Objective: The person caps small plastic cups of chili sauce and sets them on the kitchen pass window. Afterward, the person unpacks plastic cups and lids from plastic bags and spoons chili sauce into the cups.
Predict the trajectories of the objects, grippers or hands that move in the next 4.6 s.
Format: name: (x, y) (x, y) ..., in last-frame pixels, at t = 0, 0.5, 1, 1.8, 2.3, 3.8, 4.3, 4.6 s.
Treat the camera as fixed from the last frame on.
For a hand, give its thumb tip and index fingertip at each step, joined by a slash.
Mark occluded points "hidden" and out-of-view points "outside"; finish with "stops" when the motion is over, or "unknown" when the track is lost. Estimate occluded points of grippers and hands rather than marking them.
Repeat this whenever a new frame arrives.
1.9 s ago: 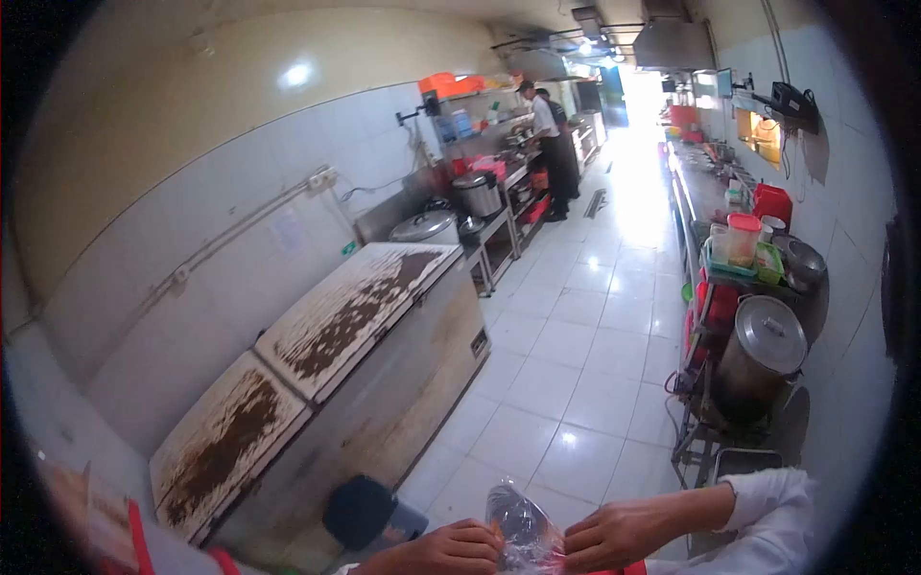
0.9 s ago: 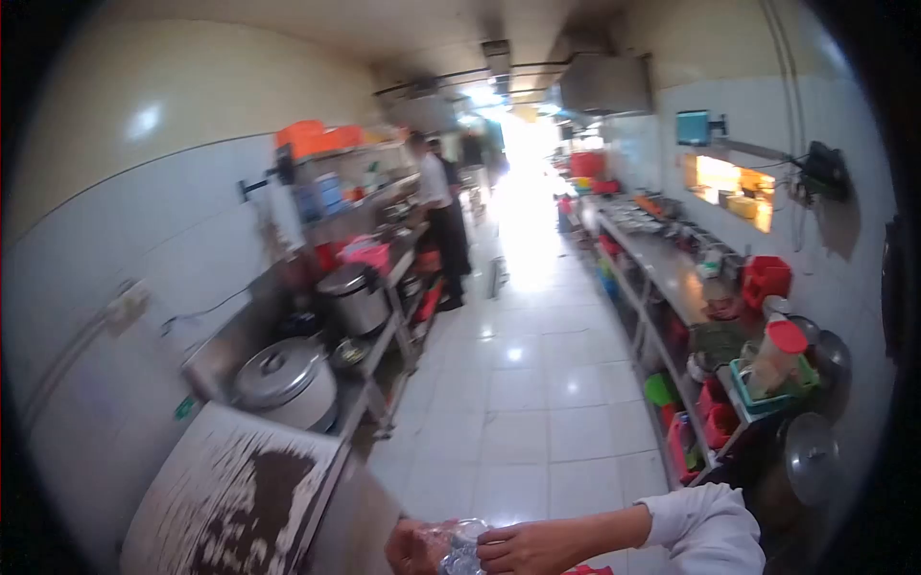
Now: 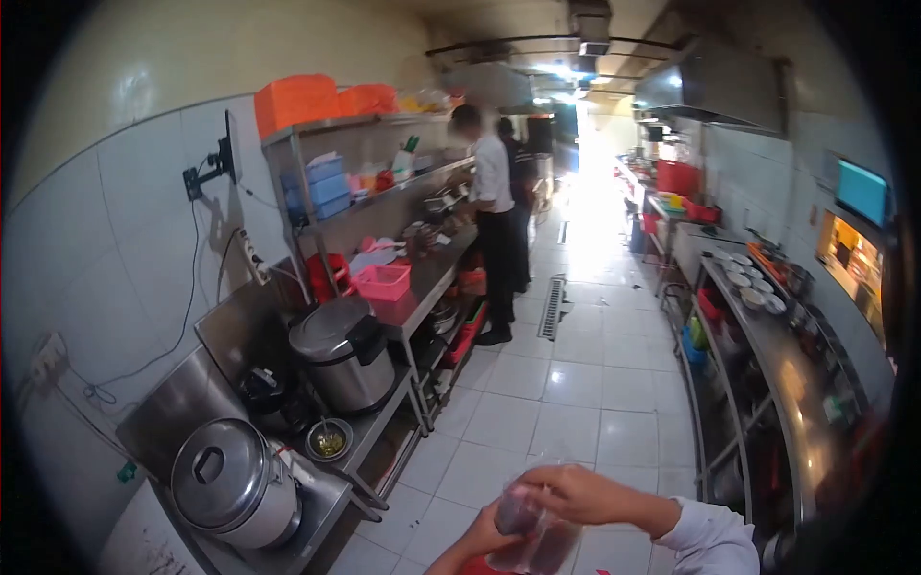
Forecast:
clear plastic bag of cups: (532, 526) (505, 342) (490, 275) (427, 253) (430, 243) (431, 246) (423, 251) (382, 252)
left hand: (530, 537)/(524, 494) (512, 334)/(510, 323) (494, 265)/(486, 262) (429, 242)/(420, 246) (432, 237)/(421, 242) (433, 240)/(423, 243) (426, 243)/(415, 244) (389, 243)/(380, 245)
right hand: (526, 495)/(522, 490) (522, 315)/(517, 308) (495, 255)/(488, 252) (449, 235)/(445, 229) (434, 226)/(426, 228) (432, 233)/(422, 235) (433, 223)/(427, 221) (439, 219)/(435, 216)

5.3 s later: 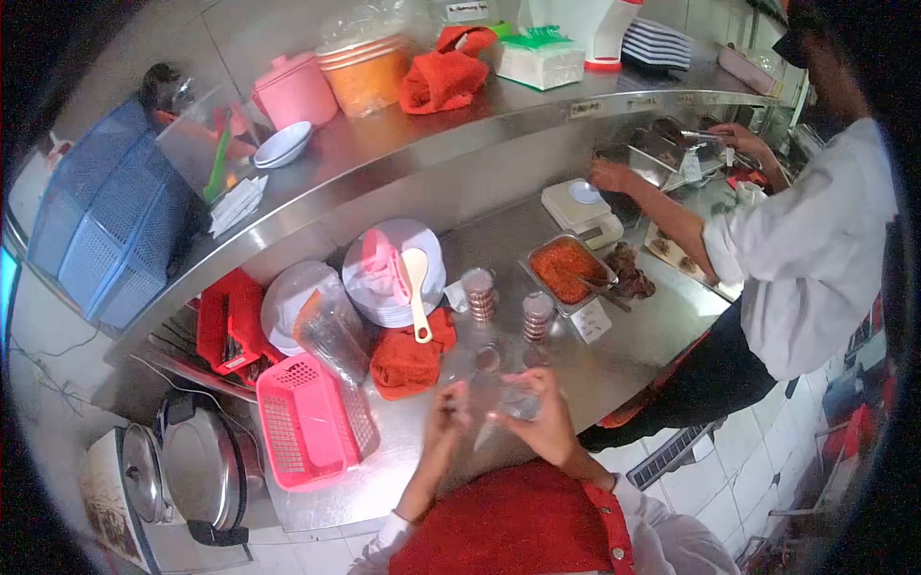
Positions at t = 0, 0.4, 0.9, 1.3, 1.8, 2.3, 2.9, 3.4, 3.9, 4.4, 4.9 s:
metal sauce spoon: (597, 290) (597, 290) (597, 290) (597, 290) (597, 290) (587, 278) (579, 283) (601, 268) (593, 266) (595, 256) (579, 276)
small clear cup with lid: (475, 402) (498, 402) (459, 397) (463, 393) (470, 378) (524, 329) (526, 320) (541, 293) (548, 271) (542, 275) (542, 285)
stack of capped sauce cups: (537, 318) (537, 318) (537, 318) (516, 307) (500, 290) stops
left hand: (467, 415)/(458, 384) (488, 420)/(481, 389) (466, 416)/(449, 388) (463, 406)/(454, 383) (486, 400)/(470, 366) (549, 334)/(525, 313) (548, 322)/(527, 298) (563, 294)/(540, 273) (571, 272)/(548, 253) (568, 271)/(540, 251) (559, 292)/(532, 277)
right hand: (496, 414)/(523, 371) (512, 417)/(500, 375) (549, 351)/(561, 339) (514, 329)/(533, 319) (524, 326)/(537, 313) (603, 286)/(603, 281) (600, 297)/(602, 302) (631, 283)/(628, 287) (633, 292)/(624, 269) (637, 271)/(634, 279) (597, 285)/(602, 285)

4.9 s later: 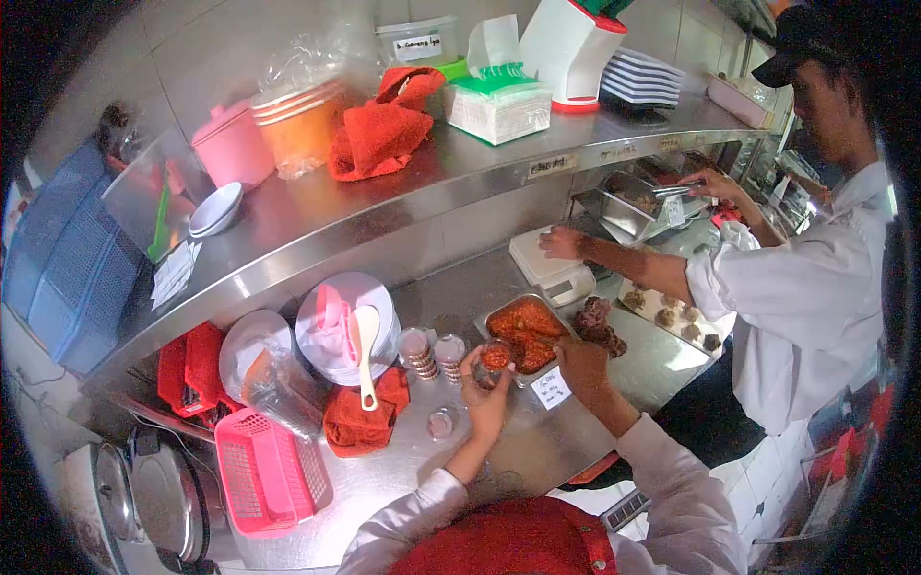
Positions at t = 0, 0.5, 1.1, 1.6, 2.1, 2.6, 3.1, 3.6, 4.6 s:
metal sauce spoon: (540, 342) (563, 328) (552, 331) (553, 348) (539, 356) (543, 353) (556, 347) (564, 348) (549, 352)
small clear cup with lid: (494, 358) (501, 343) (504, 337) (462, 389) (386, 448) stops
small clear cup with lid: hidden hidden hidden hidden (475, 465) (473, 450) (441, 431) (499, 392) (505, 344)
left hand: (512, 366)/(484, 349) (518, 348)/(488, 330) (521, 342)/(491, 323) (477, 403)/(446, 376) (405, 463)/(368, 448) (474, 476)/(482, 454) (462, 446)/(456, 418) (514, 398)/(500, 365) (524, 353)/(498, 324)
right hand: (558, 352)/(564, 352) (591, 346)/(593, 346) (589, 354)/(590, 356) (575, 361)/(580, 357) (560, 361)/(566, 358) (561, 365)/(569, 374) (574, 364)/(574, 370) (589, 358)/(586, 362) (595, 378)/(587, 362)

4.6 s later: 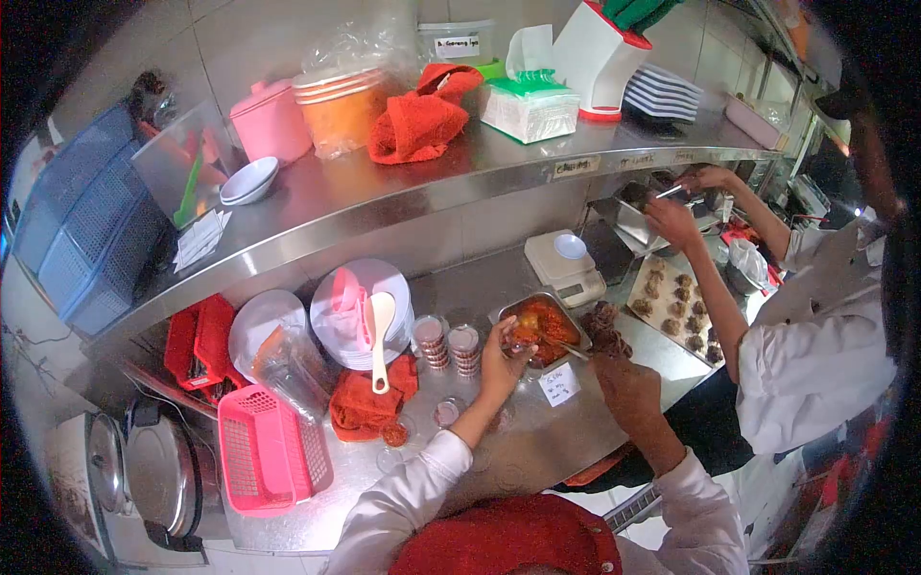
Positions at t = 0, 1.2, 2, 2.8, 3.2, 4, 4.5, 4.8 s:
metal sauce spoon: (561, 345) (567, 344) (561, 334) (573, 319) (572, 320) (571, 315) (568, 332) (557, 345)
small clear cup with lid: (517, 339) (506, 353) (510, 339) (523, 324) (524, 319) (524, 321) (461, 395) (358, 488)
left hand: (535, 347)/(513, 318) (523, 361)/(499, 333) (528, 347)/(505, 323) (540, 334)/(517, 307) (542, 326)/(518, 299) (540, 326)/(517, 299) (478, 408)/(447, 381) (379, 488)/(347, 478)
right hand: (604, 373)/(598, 357) (592, 348)/(590, 352) (599, 356)/(597, 359) (613, 346)/(605, 350) (610, 340)/(605, 343) (612, 339)/(604, 342) (592, 346)/(594, 344) (574, 353)/(579, 348)

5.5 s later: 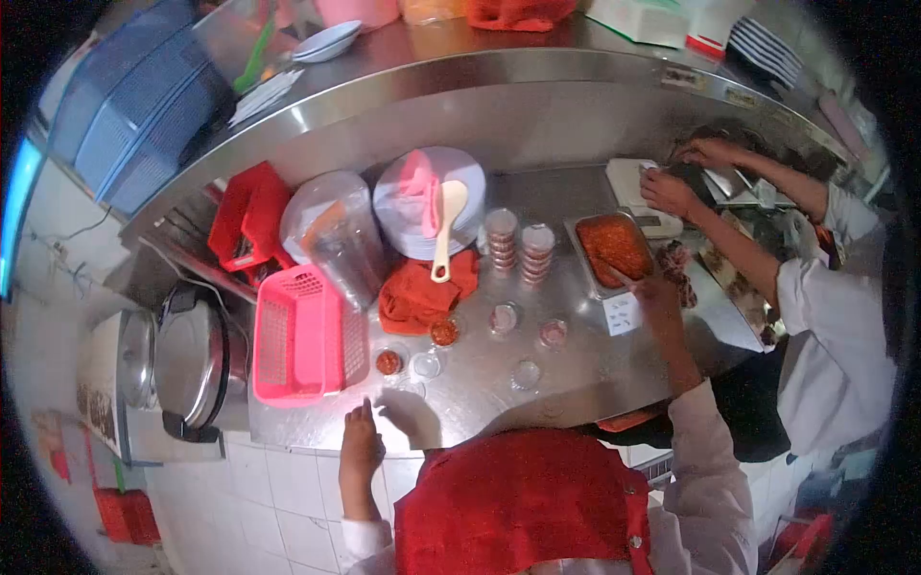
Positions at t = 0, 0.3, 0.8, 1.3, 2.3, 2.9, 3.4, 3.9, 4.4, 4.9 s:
metal sauce spoon: (619, 276) (622, 275) (639, 269) (652, 269) (649, 250) (629, 266) (642, 265) (641, 254) (646, 243) (627, 281)
small clear cup with lid: (525, 375) (526, 368) (501, 319) (575, 280) (581, 250) (570, 248) (571, 238) (580, 239) (589, 238) (588, 254)
left hand: (381, 430)/(370, 397) (528, 392)/(545, 372) (499, 312)/(508, 308) (597, 292)/(587, 261) (611, 252)/(591, 225) (598, 250)/(577, 226) (593, 245)/(568, 219) (605, 244)/(581, 221) (607, 249)/(583, 221) (601, 264)/(592, 234)
right hand: (637, 285)/(640, 287) (635, 288)/(636, 297) (651, 285)/(650, 293) (672, 284)/(665, 287) (684, 290)/(682, 280) (672, 270)/(671, 268) (655, 277)/(656, 279) (675, 290)/(674, 281) (686, 275)/(678, 280) (637, 294)/(641, 295)

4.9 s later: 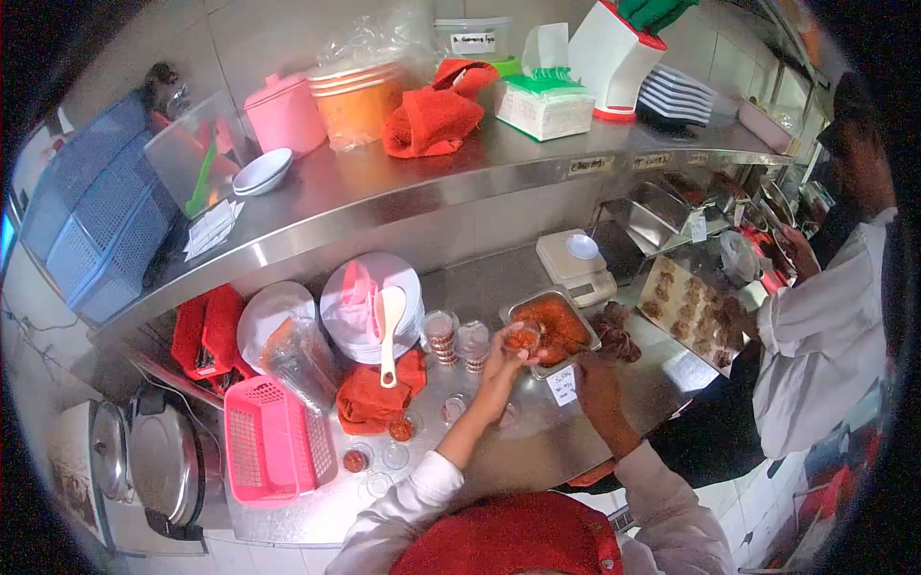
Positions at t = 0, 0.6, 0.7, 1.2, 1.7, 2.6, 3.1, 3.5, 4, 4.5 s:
small clear cup with lid: (401, 428) (401, 428) (401, 428) (401, 428) (401, 428) (401, 428) (423, 446) (418, 445) (407, 447) (411, 448)
small clear cup with lid: (521, 342) (489, 411) (476, 421) (437, 440) (438, 470) (472, 450) (472, 450) hidden hidden hidden
left hand: (531, 353)/(520, 326) (506, 446)/(511, 415) (494, 451)/(496, 420) (449, 464)/(453, 451) (443, 491)/(453, 472) (378, 501)/(377, 499) (412, 459)/(428, 433) (428, 468)/(424, 434) (430, 462)/(421, 425) (437, 462)/(431, 432)
right hand: (575, 365)/(580, 365) (551, 350)/(474, 351) (493, 433)/(446, 400) (443, 475)/(403, 443) (425, 507)/(403, 474) (386, 466)/(397, 470) (441, 475)/(445, 469) (448, 453)/(454, 435) (392, 489)/(380, 438) (395, 499)/(387, 444)

